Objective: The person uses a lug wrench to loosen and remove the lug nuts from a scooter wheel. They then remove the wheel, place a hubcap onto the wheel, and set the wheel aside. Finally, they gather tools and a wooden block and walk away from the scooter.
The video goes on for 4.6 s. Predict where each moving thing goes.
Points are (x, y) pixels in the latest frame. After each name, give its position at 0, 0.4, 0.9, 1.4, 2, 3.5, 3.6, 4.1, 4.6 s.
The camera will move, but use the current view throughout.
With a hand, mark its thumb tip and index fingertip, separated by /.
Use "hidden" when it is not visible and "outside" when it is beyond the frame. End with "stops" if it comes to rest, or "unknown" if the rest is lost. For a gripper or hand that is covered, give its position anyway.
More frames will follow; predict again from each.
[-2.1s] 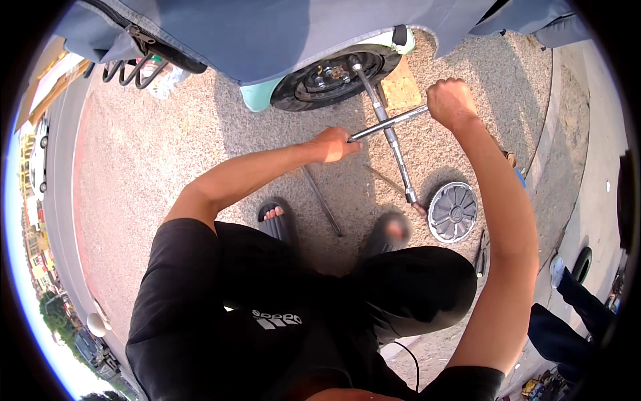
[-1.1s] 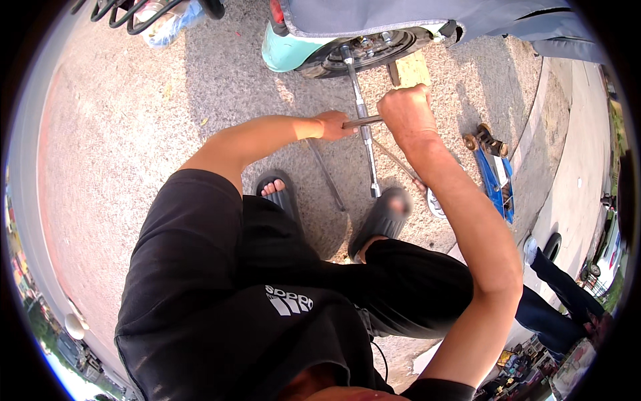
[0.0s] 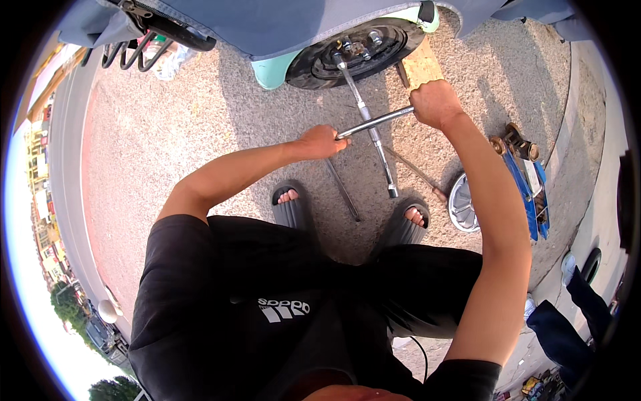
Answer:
chrome cross lug wrench: (370, 123) (379, 129) (387, 117) (385, 121) (368, 117) (386, 134) (381, 132) (392, 119) (393, 118)
left hand: (350, 145)/(327, 151) (359, 144)/(333, 150) (373, 137)/(349, 141) (353, 137)/(321, 153) (340, 133)/(296, 150) (353, 147)/(330, 150) (352, 142)/(332, 146) (369, 131)/(350, 144) (372, 134)/(348, 147)
right hand: (423, 106)/(426, 108) (441, 115)/(445, 121) (452, 99)/(451, 97) (453, 109)/(456, 109) (412, 103)/(421, 104) (440, 129)/(442, 130) (437, 124)/(439, 125) (446, 101)/(446, 101) (444, 110)/(445, 107)

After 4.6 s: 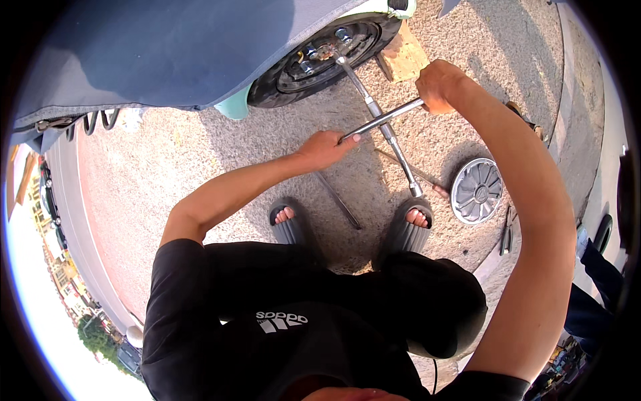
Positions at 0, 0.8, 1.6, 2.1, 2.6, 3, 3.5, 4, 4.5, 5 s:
chrome cross lug wrench: (382, 119) (365, 129) (376, 126) (382, 120) (376, 126) (375, 127) (366, 185) (366, 199) (353, 198) (353, 198)
round silver and black hubcap: (477, 190) (477, 190) (477, 190) (477, 190) (477, 190) (477, 190) (477, 190) (477, 190) (479, 183) (360, 112)
left hand: (361, 140)/(338, 156) (349, 151)/(320, 169) (355, 144)/(334, 151) (363, 138)/(345, 144) (354, 146)/(339, 150) (346, 153)/(333, 157) (337, 188)/(326, 182) (398, 195)/(395, 181) (450, 171)/(442, 142) (353, 110)/(333, 93)
right hand: (438, 102)/(438, 99) (390, 101)/(379, 76) (428, 102)/(433, 105) (442, 103)/(440, 99) (421, 101)/(411, 81) (421, 102)/(412, 80) (411, 192)/(412, 190) (495, 216)/(493, 224) (495, 201)/(494, 194) (408, 80)/(386, 69)

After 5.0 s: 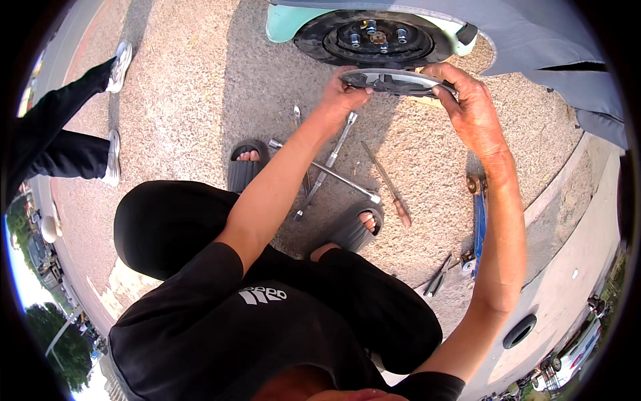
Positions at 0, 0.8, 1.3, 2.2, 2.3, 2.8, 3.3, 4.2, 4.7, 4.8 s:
round silver and black hubcap: (397, 82) (367, 45) (359, 40) (367, 51) (365, 52) (370, 50) (368, 44) (372, 55) (369, 49) (365, 49)
left hand: (373, 92)/(362, 72) (368, 71)/(362, 58) (352, 58)/(354, 58) (362, 54)/(369, 61) (361, 54)/(369, 62) (366, 56)/(369, 60) (353, 53)/(365, 59) (361, 54)/(363, 61) (358, 54)/(352, 59) (357, 55)/(350, 61)
right hand: (439, 89)/(428, 71) (412, 62)/(451, 54) (400, 51)/(443, 56) (402, 50)/(458, 61) (400, 53)/(456, 65) (402, 59)/(451, 62) (400, 55)/(446, 53) (406, 59)/(443, 72) (420, 57)/(445, 59) (418, 56)/(445, 58)

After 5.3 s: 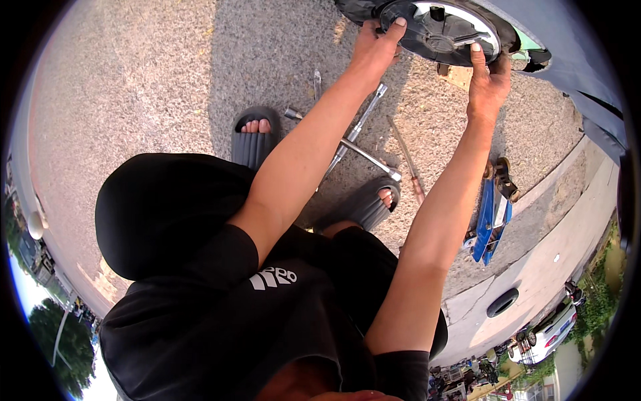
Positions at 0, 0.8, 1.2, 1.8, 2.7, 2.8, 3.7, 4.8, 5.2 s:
round silver and black hubcap: (441, 30) (442, 35) (431, 30) (432, 29) (405, 13) (412, 17) (416, 22) (450, 32) (463, 36)
left hand: (404, 24)/(384, 22) (404, 14)/(388, 22) (390, 16)/(381, 24) (396, 26)/(382, 44) (373, 9)/(354, 29) (374, 10)/(353, 30) (325, 92)/(320, 64) outside (411, 4)/outside
right hand: (474, 44)/(491, 42) (471, 39)/(482, 37) (467, 35)/(482, 36) (434, 19)/(480, 54) (453, 92)/(425, 82) (450, 93)/(420, 74) (451, 61)/(439, 52) (416, 7)/outside (424, 4)/outside

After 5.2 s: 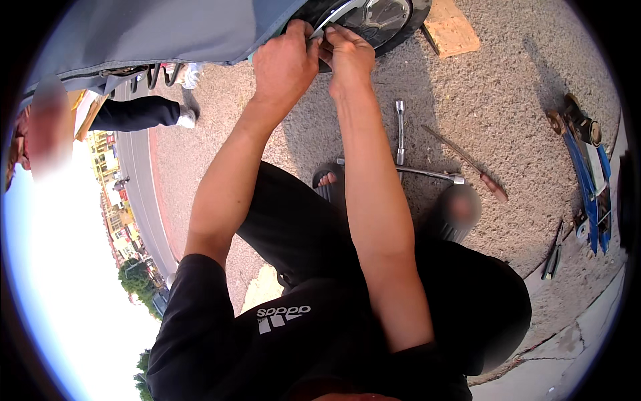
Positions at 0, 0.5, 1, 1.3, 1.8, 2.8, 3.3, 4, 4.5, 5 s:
chrome cross lug wrench: (401, 167) (401, 167) (401, 167) (401, 167) (401, 167) (401, 167) (401, 167) (445, 179) (439, 189) (427, 190)
tan rectangular block: (450, 30) (442, 24) (472, 55) (484, 76) (487, 83) stops
long screwdriver with reddish handle: (468, 160) (468, 160) (468, 160) (468, 160) (468, 160) (468, 160) (451, 149) (445, 161) (439, 184) (416, 201)
dark metal tire lever: (360, 147) (360, 147) (360, 147) (360, 147) (360, 147) (360, 147) (362, 159) (389, 163) (417, 181) (420, 171)
dark-handled pliers: (553, 252) (553, 252) (553, 252) (553, 252) (553, 252) (553, 252) (553, 252) (553, 252) (553, 252) (548, 237)
left hand: (316, 41)/(305, 35) (314, 83)/(300, 73) (322, 111)/(308, 86) (343, 141)/(339, 101) (322, 125)/(318, 91) (321, 213)/(338, 186) (379, 182)/(363, 189) (402, 183)/(399, 189) (443, 193)/(448, 206) (425, 197)/(427, 200)
right hand: (329, 29)/(325, 24) (411, 40)/(463, 28) (481, 101)/(502, 60) (454, 21)/(469, 31) (447, 47)/(448, 50) (494, 173)/(507, 167) (475, 188)/(481, 181) (459, 204)/(464, 197) (436, 235)/(445, 213) (538, 256)/(558, 246)

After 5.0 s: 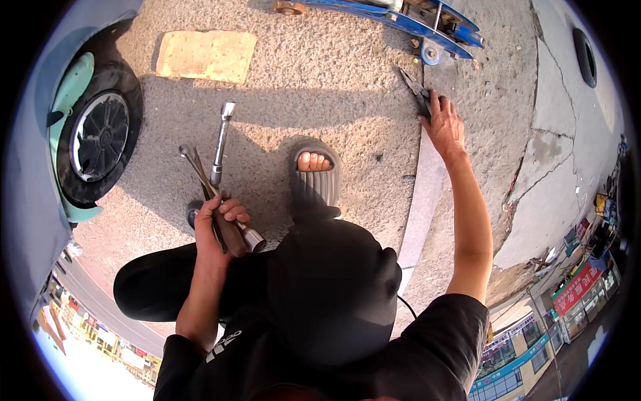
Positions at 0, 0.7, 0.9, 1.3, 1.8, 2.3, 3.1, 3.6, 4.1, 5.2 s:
chrome cross lug wrench: (213, 190) (171, 197) (178, 197) (179, 217) (217, 290) hidden hidden (81, 329) (169, 394) hidden
tan rectangular block: (205, 56) (205, 56) (195, 49) (197, 48) (403, 280) outside hidden outside outside hidden
long screwdriver with reddish handle: (213, 206) (173, 219) (177, 212) (181, 238) (226, 336) hidden hidden hidden hidden hidden
dark metal tire lever: (202, 180) (170, 209) (170, 196) (156, 198) hidden hidden hidden hidden hidden hidden
dark-handled pliers: (418, 94) (208, 50) (212, 49) (212, 51) (410, 357) (479, 367) hidden (496, 101) (483, 78) hidden
blue floor jack: (391, 20) (391, 20) (391, 20) (391, 20) (391, 20) (391, 20) (391, 20) (391, 20) (390, 15) (570, 233)
left hand: (216, 197)/(222, 196) (201, 223)/(199, 220) (205, 226)/(203, 221) (196, 248)/(197, 244) (250, 327)/(240, 320) unknown
right hand: (422, 120)/(437, 92) (217, 67)/(231, 33) (218, 78)/(225, 23) (218, 85)/(222, 30) (417, 327)/(390, 280) unknown

